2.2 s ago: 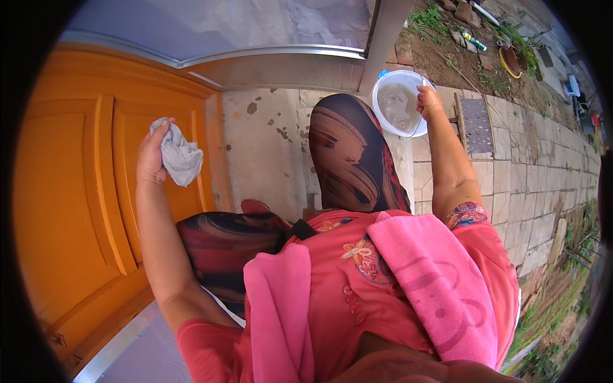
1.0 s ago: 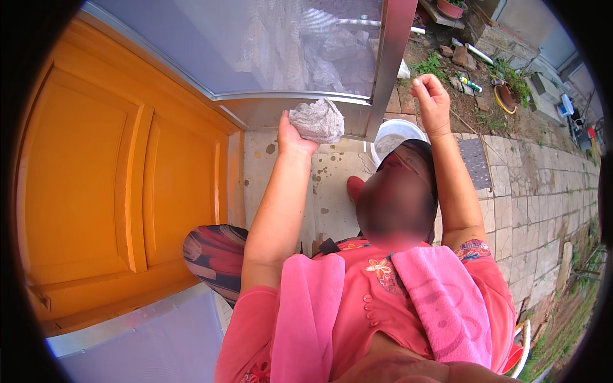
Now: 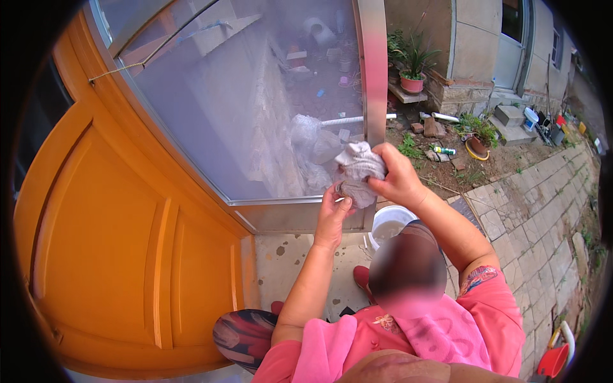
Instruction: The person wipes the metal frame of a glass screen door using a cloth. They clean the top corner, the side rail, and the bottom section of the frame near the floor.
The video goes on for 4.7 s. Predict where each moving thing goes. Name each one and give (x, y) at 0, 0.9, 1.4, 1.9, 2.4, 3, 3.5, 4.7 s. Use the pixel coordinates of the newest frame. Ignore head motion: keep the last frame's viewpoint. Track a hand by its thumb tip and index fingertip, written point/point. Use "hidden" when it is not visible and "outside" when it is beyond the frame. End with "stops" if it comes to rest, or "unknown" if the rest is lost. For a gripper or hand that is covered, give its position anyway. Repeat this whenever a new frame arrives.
grey cloth with yellow and blue patches: (359, 172) (339, 117) (389, 57) (370, 67) (375, 79) (359, 45) (359, 69) (369, 78)
metal-framed screen door: (259, 96) (259, 96) (243, 70) (243, 80) (234, 85) (272, 96) (234, 75) (230, 78)
left hand: (348, 197)/(342, 182) (343, 134)/(339, 84) (381, 3)/outside (356, 46)/(381, 17) (368, 12)/outside outside (366, 23)/(383, 8) (365, 7)/outside
right hand: (373, 177)/(375, 155) (347, 106)/(350, 101) (379, 42)/(360, 48) (389, 46)/(365, 41) (385, 47)/(367, 51) (384, 49)/(365, 52) (383, 51)/(362, 47) (383, 59)/(366, 55)

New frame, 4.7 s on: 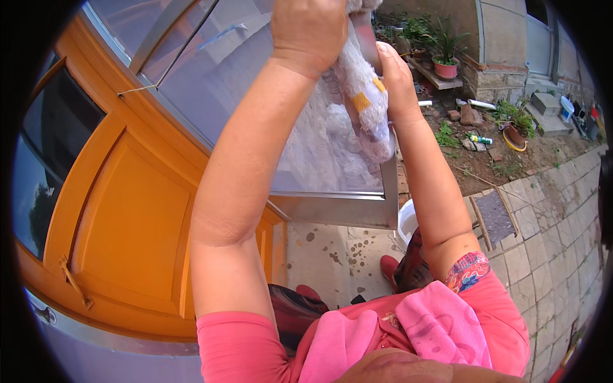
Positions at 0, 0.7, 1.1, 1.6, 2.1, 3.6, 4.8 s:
grey cloth with yellow and blue patches: (358, 72) (373, 85) (363, 80) (369, 70) (358, 73) (256, 113) (219, 58)
metal-framed screen door: (244, 81) (261, 88) (258, 83) (263, 79) (255, 80) (292, 96) (275, 85)
left hand: (342, 2)/outside (356, 23)/outside (354, 22)/(358, 0) (353, 8)/outside (350, 16)/outside (234, 83)/(213, 74) (169, 6)/outside
right hand: (381, 49)/(365, 46) (388, 18)/(378, 16) outside/(356, 16) outside/(352, 1) (379, 13)/(362, 10) (392, 60)/(378, 67) (385, 69)/(375, 74)

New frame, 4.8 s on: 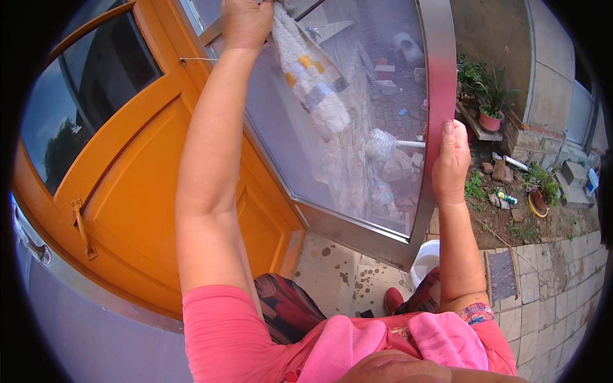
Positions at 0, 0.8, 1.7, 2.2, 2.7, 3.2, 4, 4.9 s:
grey cloth with yellow and blue patches: (302, 62) (331, 50) (263, 73) (249, 72) (254, 76) (251, 86) (264, 82) (300, 83)
left hand: outside outside (219, 14)/(223, 8) (205, 31)/(211, 31) (245, 16)/(238, 12) (218, 36)/(209, 36) (216, 39)/(211, 38) (279, 6)/(263, 6)
right hand: (449, 122)/(439, 123) (453, 126)/(442, 126) (461, 137)/(446, 133) (460, 144)/(446, 138) (460, 143)/(446, 137) (457, 142)/(446, 134) (464, 143)/(452, 134) (454, 141)/(442, 136)

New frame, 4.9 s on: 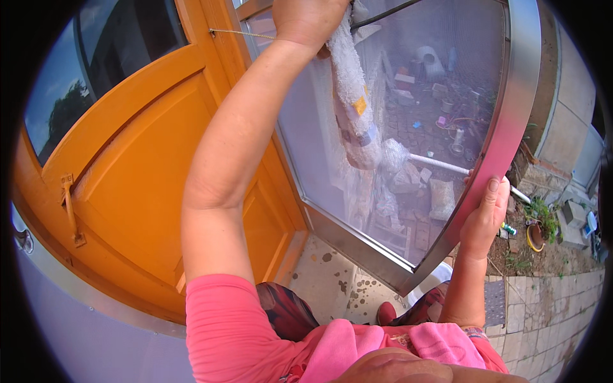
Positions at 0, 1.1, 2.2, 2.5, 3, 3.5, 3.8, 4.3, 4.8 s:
grey cloth with yellow and blue patches: (350, 81) (389, 77) (295, 90) (281, 102) (264, 116) (273, 109) (286, 133) (294, 150) (306, 189)
metal-framed screen door: (402, 110) (407, 113) (389, 138) (384, 153) (375, 134) (376, 145) (375, 154) (370, 158) (369, 166)
left hand: outside outside (239, 3)/(230, 1) unknown
right hand: (497, 179)/(484, 170) (491, 177)/(482, 168) (501, 169)/(486, 162) (499, 167)/(486, 160) (503, 171)/(490, 162) (516, 187)/(508, 172) (517, 187)/(508, 169) (520, 186)/(506, 169) (524, 185)/(510, 168)

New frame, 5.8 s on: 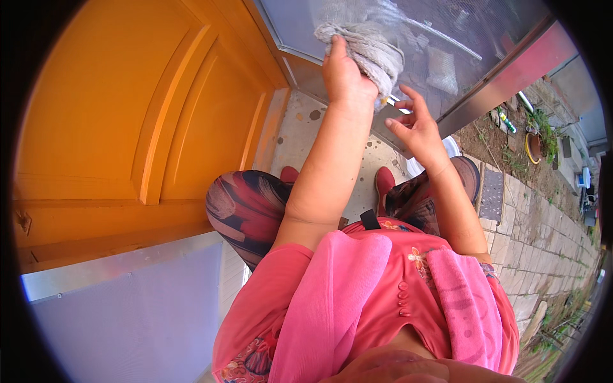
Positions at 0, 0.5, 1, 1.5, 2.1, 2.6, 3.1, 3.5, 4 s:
grey cloth with yellow and blue patches: (372, 56) (382, 83) (357, 83) (525, 102) (441, 124) (455, 101) (399, 144) (424, 164) (473, 136)
metal-framed screen door: (417, 38) (417, 38) (417, 38) (376, 2) outside outside (391, 12) outside outside
left hand: (334, 35)/(353, 28) (351, 61)/(367, 59) (337, 61)/(344, 52) (512, 110)/(528, 81) (445, 136)/(455, 132) (451, 121)/(474, 114) (391, 160)/(405, 155) (413, 159)/(430, 147) (473, 134)/(474, 103)
right hand: (393, 118)/(407, 89) (392, 93)/(390, 76) (521, 109)/(530, 100) (479, 102)/(466, 85) (494, 110)/(467, 97) (491, 108)/(458, 87) (493, 108)/(463, 96) (492, 118)/(469, 101) (460, 161)/(491, 127)

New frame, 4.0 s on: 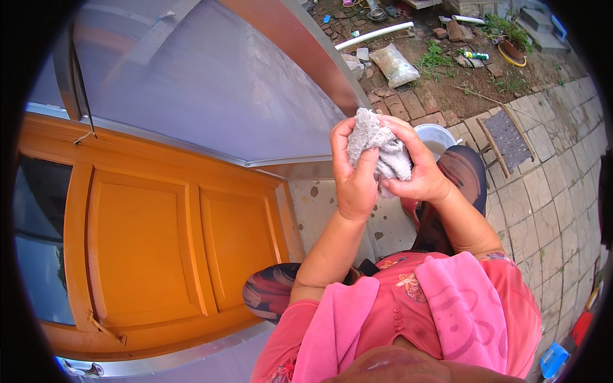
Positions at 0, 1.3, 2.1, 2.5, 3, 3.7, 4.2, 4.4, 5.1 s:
grey cloth with yellow and blue patches: (379, 148) (320, 12) outside hidden outside outside outside outside outside
metal-framed screen door: (225, 81) (188, 75) (188, 70) (185, 60) (178, 72) stops
left hand: (374, 149)/(358, 119) (378, 107)/(350, 105) (372, 113)/(347, 111) (377, 110)/(352, 108) (372, 114)/(346, 111) (373, 120)/(347, 118) stops
right hand: (389, 178)/(387, 124) (314, 24)/outside outside unknown

